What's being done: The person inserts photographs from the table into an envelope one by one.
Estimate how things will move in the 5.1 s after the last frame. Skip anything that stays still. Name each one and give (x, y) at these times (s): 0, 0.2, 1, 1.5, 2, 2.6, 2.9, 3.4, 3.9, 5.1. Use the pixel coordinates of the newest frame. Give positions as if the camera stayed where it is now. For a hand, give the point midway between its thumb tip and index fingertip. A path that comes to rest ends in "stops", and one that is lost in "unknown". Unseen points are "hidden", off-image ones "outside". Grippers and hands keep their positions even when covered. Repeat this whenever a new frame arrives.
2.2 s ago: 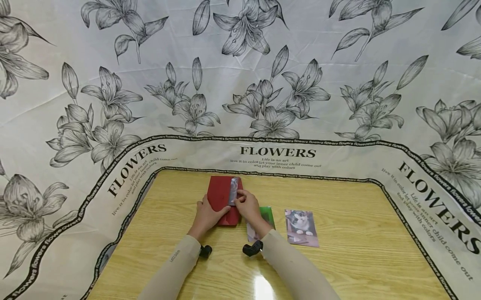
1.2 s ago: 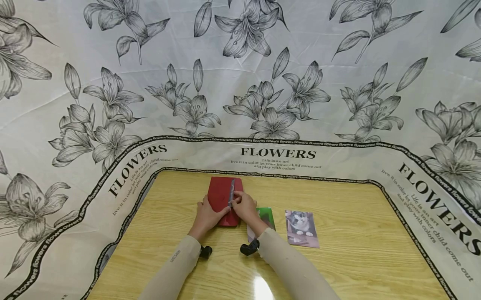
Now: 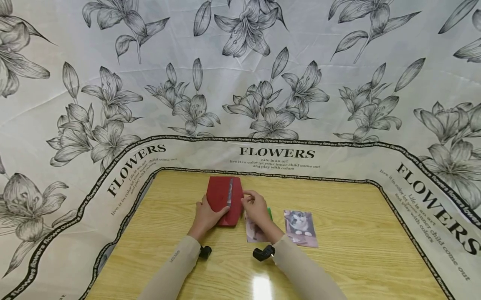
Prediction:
gray and white cat photograph: (301, 228) (301, 228) (301, 228) (301, 228) (300, 227) (300, 227) (300, 227) (299, 227) (298, 228) (284, 197)
right hand: (250, 195) (257, 196) (292, 208) (311, 223) (314, 230) (315, 236) (315, 237) (315, 236) (318, 233) (303, 204)

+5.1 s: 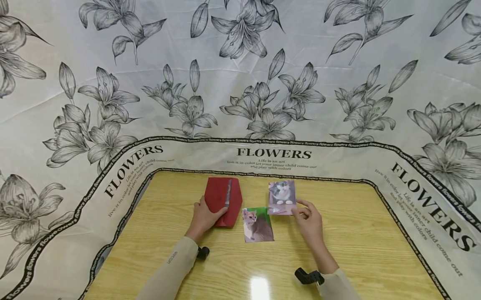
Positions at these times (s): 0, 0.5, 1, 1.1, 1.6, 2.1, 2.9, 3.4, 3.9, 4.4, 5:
gray and white cat photograph: (282, 197) (267, 193) (253, 191) (251, 191) (242, 191) (240, 193) (236, 192) (234, 192) (232, 192) stops
right hand: (301, 203) (286, 199) (272, 197) (270, 197) (261, 197) (258, 198) (252, 196) (248, 197) (245, 196) (241, 196) (239, 196)

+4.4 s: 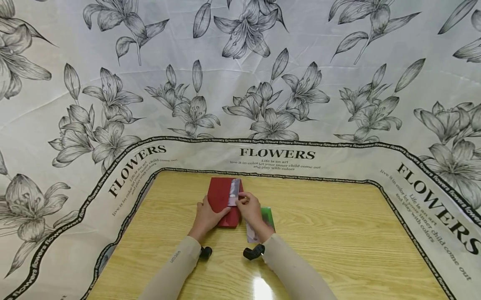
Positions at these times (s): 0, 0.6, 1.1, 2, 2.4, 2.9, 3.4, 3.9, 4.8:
right hand: (244, 197) (242, 197) (240, 197) (240, 199) (246, 202) (260, 204) (271, 214) (281, 222) (277, 230)

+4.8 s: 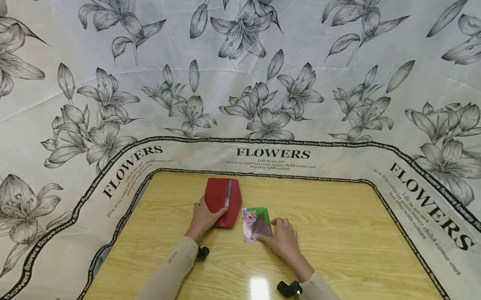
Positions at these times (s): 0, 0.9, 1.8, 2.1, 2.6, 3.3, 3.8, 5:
cat photograph with green background: (257, 225) (257, 225) (256, 224) (256, 225) (262, 217) (258, 200) (249, 194) (238, 192)
right hand: (271, 229) (271, 231) (274, 228) (276, 225) (280, 217) (276, 202) (266, 197) (255, 195)

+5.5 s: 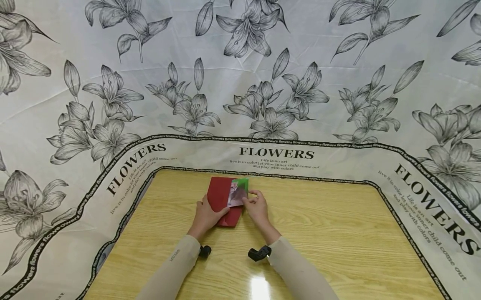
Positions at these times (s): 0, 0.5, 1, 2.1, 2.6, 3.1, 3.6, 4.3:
right hand: (253, 194) (250, 196) (245, 197) (242, 196) (240, 197) (239, 197) (239, 198) (247, 196)

